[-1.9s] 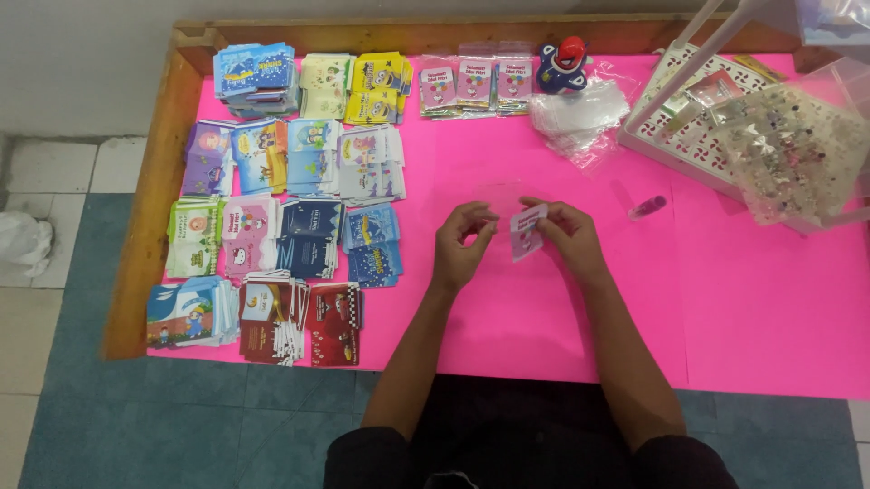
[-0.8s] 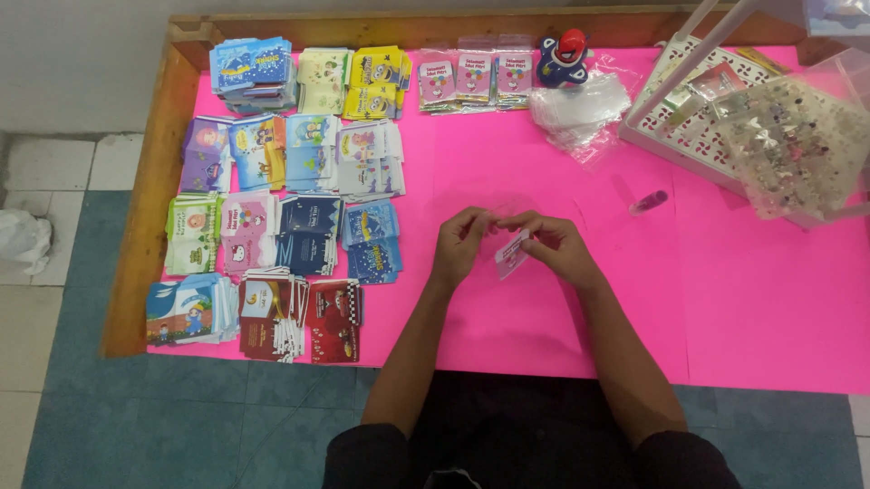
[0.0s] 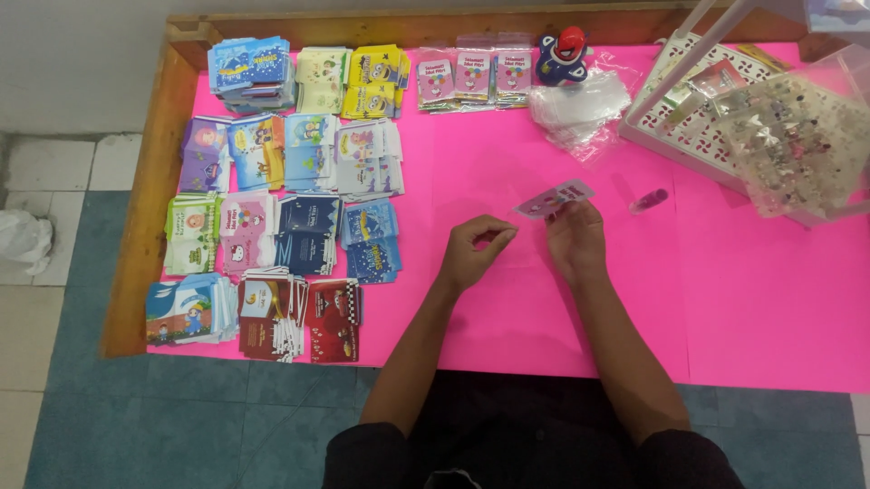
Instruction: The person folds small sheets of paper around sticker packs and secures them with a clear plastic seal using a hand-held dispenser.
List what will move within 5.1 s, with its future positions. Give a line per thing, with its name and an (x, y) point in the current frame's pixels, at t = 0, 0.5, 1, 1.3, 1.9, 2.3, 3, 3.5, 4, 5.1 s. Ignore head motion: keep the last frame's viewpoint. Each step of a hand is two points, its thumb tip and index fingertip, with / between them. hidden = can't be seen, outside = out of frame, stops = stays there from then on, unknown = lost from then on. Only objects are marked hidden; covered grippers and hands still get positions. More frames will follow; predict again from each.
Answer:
pink Hello Kitty paper envelope: (553, 200) (516, 214) (497, 248) (506, 223) (493, 154) (436, 83) stops
clear plastic sleeve: (529, 236) (512, 240) (498, 241) (507, 216) (493, 147) (435, 74) stops
pink Hello Kitty paper envelope: (245, 231) (245, 231) (245, 231) (245, 231) (245, 231) (245, 231) (245, 231) (245, 231) (244, 223) (393, 218)
left hand: (513, 233)/(515, 229) (503, 226)/(505, 226) (498, 222)/(499, 211) (495, 219)/(497, 216) (466, 205)/(472, 199) (471, 209)/(478, 206) (475, 208)/(482, 206) (439, 212)/(439, 208) (275, 240)/(249, 238) (371, 231)/(371, 232)
right hand: (567, 200)/(566, 204) (538, 209)/(547, 181) (502, 241)/(507, 225) (523, 221)/(570, 168) (506, 173)/(512, 162) (437, 101)/(447, 91) (456, 143)/(456, 125) (503, 215)/(496, 209) (505, 215)/(495, 210) (505, 229)/(508, 194)

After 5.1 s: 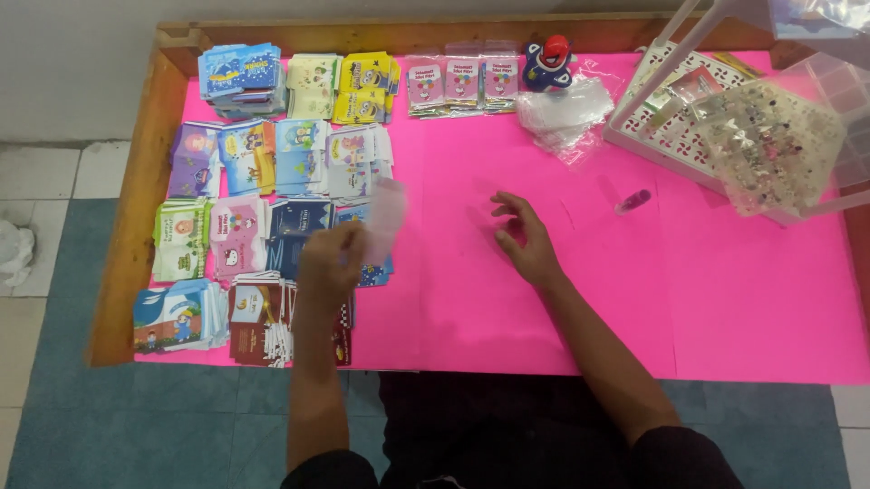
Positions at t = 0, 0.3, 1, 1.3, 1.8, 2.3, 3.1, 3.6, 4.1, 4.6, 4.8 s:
pink Hello Kitty paper envelope: (383, 220) (471, 245) (493, 194) (494, 199) (493, 199) (495, 199) (493, 197) (494, 201) (484, 223) (488, 226) (488, 232)
left hand: (362, 233)/(362, 234) (459, 222)/(462, 218) (492, 230)/(491, 226) (491, 229)/(492, 223) (484, 228)/(484, 225) (479, 232)/(487, 218) (503, 239)/(512, 233) (480, 241)/(482, 237) (471, 224)/(457, 204) (471, 230)/(461, 199) (472, 230)/(468, 221)
right hand: (494, 230)/(496, 196) (503, 236)/(503, 202) (505, 229)/(508, 224) (503, 226)/(511, 222) (508, 227)/(518, 211) (537, 219)/(532, 205) (522, 227)/(520, 212) (523, 232)/(520, 205) (520, 237)/(506, 219) (601, 210)/(627, 184) (618, 203)/(670, 194)

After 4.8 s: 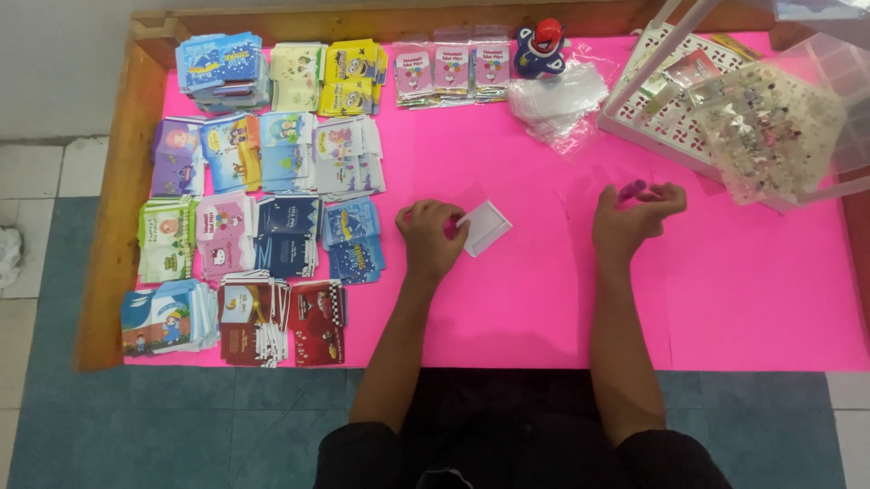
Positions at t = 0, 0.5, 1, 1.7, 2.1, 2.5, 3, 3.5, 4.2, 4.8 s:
purple glue stick: (632, 192) (522, 214) (518, 227) (518, 228) (512, 237) (505, 242) (509, 234) (508, 211) (519, 228) (525, 221)
right hand: (615, 195)/(668, 185) (515, 223)/(523, 196) (504, 231)/(512, 219) (502, 233)/(510, 220) (496, 245)/(502, 231) (487, 250)/(493, 237) (493, 239)/(498, 227) (492, 216)/(502, 204) (499, 233)/(508, 221) (505, 224)/(516, 214)

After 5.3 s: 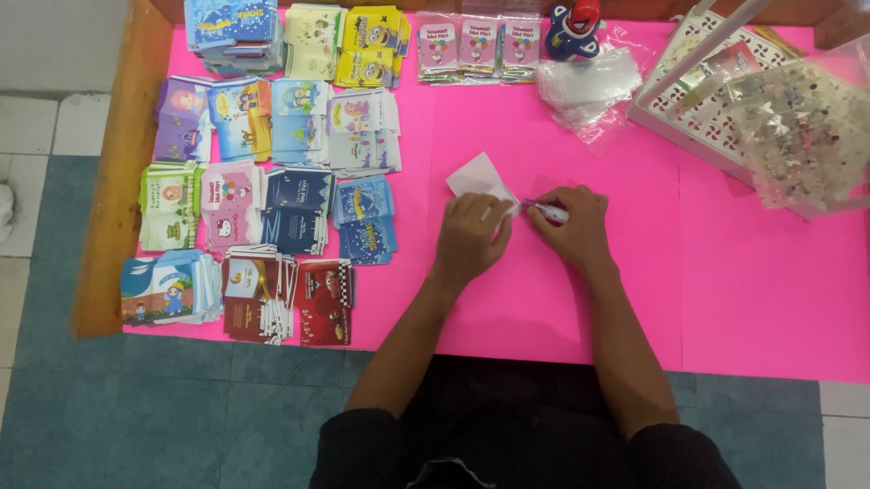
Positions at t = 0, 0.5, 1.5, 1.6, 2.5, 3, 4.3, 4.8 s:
pink Hello Kitty paper envelope: (484, 186) (479, 186) (501, 228) (501, 232) (502, 217) (501, 220) (505, 203) (497, 189)
purple glue stick: (546, 211) (521, 192) (646, 181) stops
left hand: (509, 216)/(509, 205) (512, 227)/(509, 225) (494, 233)/(497, 209) (511, 237)/(503, 223) (500, 227)/(500, 217) (496, 236)/(497, 224) (509, 215)/(501, 224) (494, 204)/(492, 205)
right hand: (526, 212)/(538, 203) (504, 194)/(518, 185) (618, 190)/(639, 166) (616, 184)/(643, 163) (514, 228)/(510, 203) (520, 226)/(525, 190) (519, 213)/(521, 210) (563, 126)/(566, 103)

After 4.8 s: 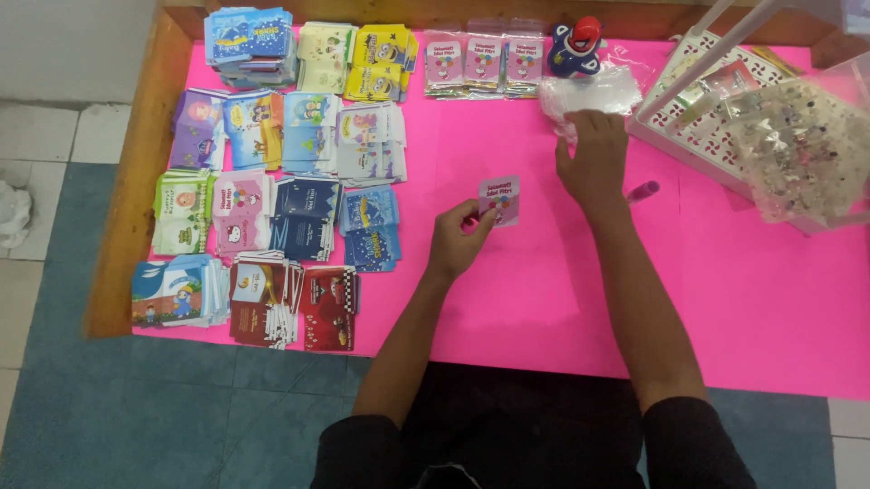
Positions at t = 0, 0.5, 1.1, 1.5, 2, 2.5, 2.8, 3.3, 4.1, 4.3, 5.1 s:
pink Hello Kitty paper envelope: (499, 200) (497, 202) (498, 204) (499, 211) (514, 218) (511, 233) (501, 240) (515, 232) (525, 232) (554, 208) (540, 209)
clear plastic sleeve: hidden hidden (587, 89) (510, 188) (515, 203) (506, 199) (493, 205) (496, 213) (509, 217) (531, 234) (532, 241)
left hand: (496, 215)/(494, 215) (495, 215)/(493, 216) (495, 216)/(493, 219) (499, 218)/(502, 207) (507, 227)/(507, 222) (478, 204)/(495, 193) (475, 202)/(483, 192) (488, 211)/(489, 204) (494, 213)/(506, 208) (502, 217)/(510, 214) (518, 232)/(520, 234)
right hand: (564, 140)/(567, 118) (573, 125)/(577, 122) (589, 106)/(593, 103) (522, 203)/(519, 195) (518, 215)/(528, 196) (520, 231)/(523, 226) (512, 240)/(514, 236) (524, 233)/(532, 232) (531, 229)/(537, 231) (564, 206)/(566, 211) (544, 207)/(552, 217)

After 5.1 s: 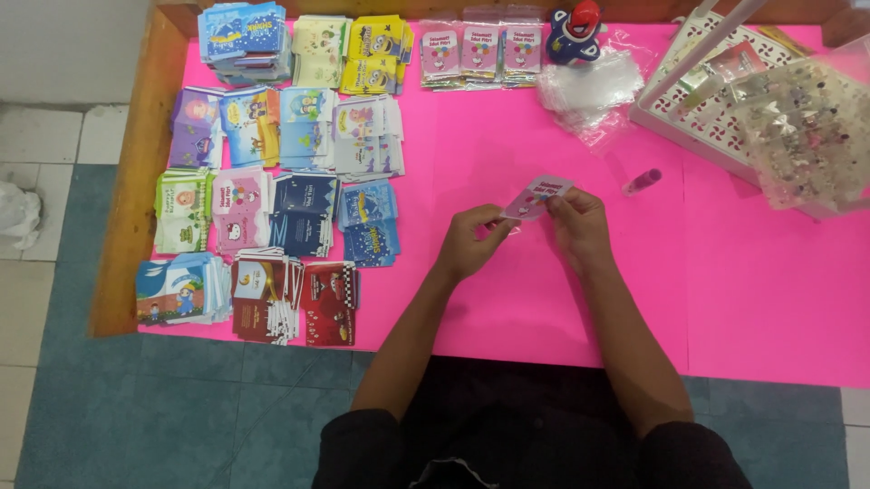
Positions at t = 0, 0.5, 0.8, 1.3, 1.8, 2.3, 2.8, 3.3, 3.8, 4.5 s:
pink Hello Kitty paper envelope: (537, 198) (535, 192) (536, 194) (526, 204) (497, 240) (500, 197) (492, 44) (472, 48) stops
clear plastic sleeve: (529, 231) (527, 234) (528, 235) (515, 234) (498, 235) (501, 189) (494, 31) (472, 41) stops
left hand: (516, 222)/(518, 225) (515, 221)/(518, 219) (514, 222)/(514, 217) (513, 222)/(511, 219) (501, 211)/(501, 203) (482, 196)/(481, 189) (472, 194)/(474, 183) (471, 195)/(473, 184) (481, 198)/(485, 191) (287, 204)/(264, 192)
right hand: (542, 196)/(550, 206) (536, 194)/(543, 203) (537, 196)/(546, 205) (536, 201)/(553, 173) (502, 236)/(508, 213) (512, 215)/(530, 197) (485, 61)/(487, 59) (464, 89)/(468, 73) (494, 192)/(491, 174) (502, 211)/(499, 204)

